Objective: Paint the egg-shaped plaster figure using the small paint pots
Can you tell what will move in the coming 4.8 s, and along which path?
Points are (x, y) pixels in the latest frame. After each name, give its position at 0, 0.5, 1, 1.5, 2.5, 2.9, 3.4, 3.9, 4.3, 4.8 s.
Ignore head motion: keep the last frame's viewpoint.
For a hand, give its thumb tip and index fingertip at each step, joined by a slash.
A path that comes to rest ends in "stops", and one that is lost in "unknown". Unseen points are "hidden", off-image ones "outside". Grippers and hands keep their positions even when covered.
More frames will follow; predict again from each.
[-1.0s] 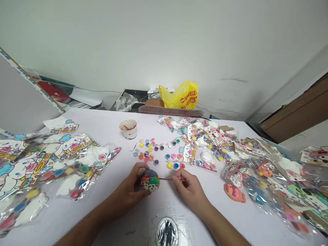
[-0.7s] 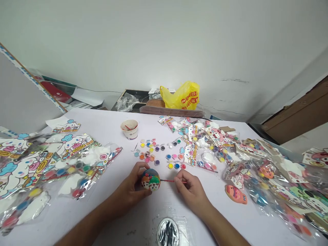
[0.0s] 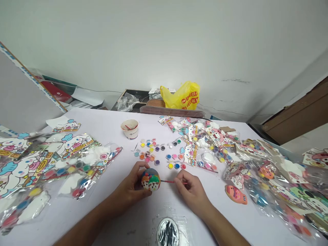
thin red paintbrush: (172, 182) (176, 178) (186, 170) (186, 170) (186, 171) (186, 171) (186, 172) (186, 171) (171, 181) (169, 187)
left hand: (153, 189)/(148, 169) (152, 190)/(150, 173) (149, 192)/(151, 174) (151, 191)/(152, 175) (150, 192)/(153, 175) (150, 192)/(153, 175) stops
right hand: (175, 179)/(180, 189) (178, 174)/(184, 185) (182, 167)/(188, 176) (181, 167)/(187, 177) (180, 169)/(185, 175) (182, 168)/(188, 176) (180, 169)/(187, 177) (182, 167)/(188, 176) (174, 180)/(176, 186) (171, 185)/(173, 193)

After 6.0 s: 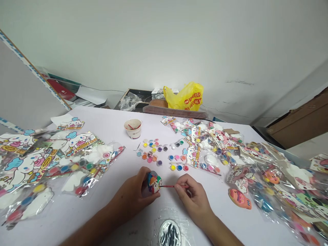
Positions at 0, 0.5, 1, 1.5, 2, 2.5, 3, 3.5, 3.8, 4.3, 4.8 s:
painted egg-shaped plaster figure: (154, 182) (154, 184) (155, 185) (155, 185) (155, 185) (156, 186) (156, 186) (159, 188) stops
thin red paintbrush: (173, 187) (169, 193) (168, 191) (170, 192) (172, 190) (171, 191) (173, 188) stops
left hand: (156, 192)/(151, 179) (151, 193)/(153, 184) (153, 193)/(154, 187) (154, 194)/(154, 187) (154, 193)/(154, 187) (154, 194)/(155, 187) (156, 197)/(155, 184) (159, 199)/(160, 179) stops
right hand: (176, 184)/(178, 193) (170, 193)/(172, 199) (169, 192)/(170, 197) (170, 193)/(173, 200) (172, 191)/(176, 197) (172, 190)/(176, 197) (175, 185)/(178, 194) (174, 184)/(178, 194) (173, 185)/(177, 195) (173, 185)/(179, 195) (175, 185)/(180, 195)

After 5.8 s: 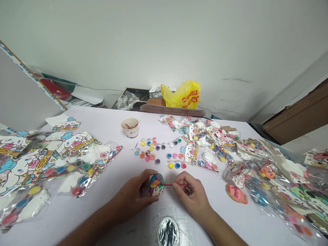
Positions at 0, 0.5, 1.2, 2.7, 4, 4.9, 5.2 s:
thin red paintbrush: (173, 185) (174, 185) (175, 185) (169, 194) (170, 193) (174, 187) (174, 186)
left hand: (156, 197)/(158, 177) (157, 198)/(157, 176) (157, 198)/(157, 179) (151, 195)/(154, 185) (152, 194)/(155, 184) (155, 197)/(157, 182) (153, 197)/(156, 180)
right hand: (173, 183)/(177, 190) (173, 183)/(178, 190) (175, 180)/(179, 191) (169, 190)/(177, 202) (171, 189)/(179, 200) (174, 181)/(180, 194) (173, 180)/(177, 192)

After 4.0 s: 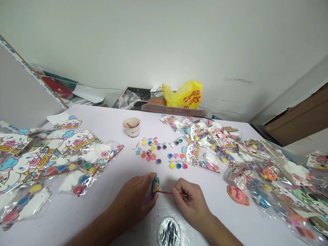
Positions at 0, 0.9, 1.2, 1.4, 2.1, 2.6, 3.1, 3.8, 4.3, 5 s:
thin red paintbrush: (172, 193) (176, 187) (175, 186) (173, 188) (171, 195) (172, 193) (173, 191) (172, 192) (172, 192) (173, 196)
left hand: (153, 194)/(156, 184) (156, 197)/(158, 182) (155, 197)/(158, 180) (155, 198)/(159, 183) (155, 200)/(159, 187) (154, 199)/(159, 188) (153, 198)/(156, 193) (153, 199)/(157, 192) (152, 199)/(158, 190) (152, 199)/(159, 189)
right hand: (172, 189)/(181, 201) (176, 182)/(181, 194) (175, 180)/(179, 192) (173, 183)/(177, 194) (171, 190)/(178, 202) (172, 188)/(180, 202) stops

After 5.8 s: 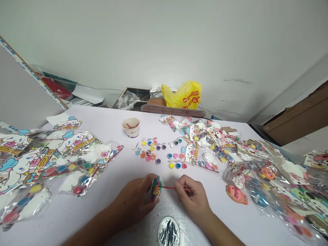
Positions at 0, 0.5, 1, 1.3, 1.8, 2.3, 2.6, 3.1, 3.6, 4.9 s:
thin red paintbrush: (175, 188) (171, 192) (173, 191) (176, 183) (173, 189) (172, 191) (173, 191) (173, 190) (172, 192) (174, 178)
left hand: (154, 197)/(157, 184) (152, 200)/(156, 185) (151, 201)/(157, 188) (151, 199)/(154, 182) (150, 201)/(159, 190) (150, 201)/(159, 190) (149, 202)/(159, 188) (150, 199)/(157, 187) (150, 200)/(156, 186) (153, 194)/(154, 177)
right hand: (175, 182)/(181, 195) (171, 186)/(176, 199) (173, 185)/(181, 198) (178, 177)/(183, 191) (173, 185)/(180, 198) (173, 186)/(181, 200) (172, 188)/(180, 203) (172, 187)/(179, 202) (172, 188)/(178, 202) (178, 177)/(183, 189)

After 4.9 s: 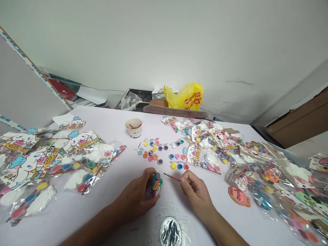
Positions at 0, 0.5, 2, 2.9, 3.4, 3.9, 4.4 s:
thin red paintbrush: (176, 179) (170, 196) (171, 195) (170, 198) (169, 203) (169, 202) (173, 192)
left hand: (155, 194)/(156, 177) (151, 196)/(156, 179) (151, 198)/(158, 184) (149, 198)/(157, 183) (148, 198)/(157, 183) (149, 197)/(156, 181) (150, 199)/(159, 184)
right hand: (181, 177)/(185, 190) (170, 194)/(180, 202) (172, 191)/(184, 206) (171, 194)/(184, 208) (171, 197)/(185, 210) (171, 195)/(183, 209) (175, 189)/(187, 204)

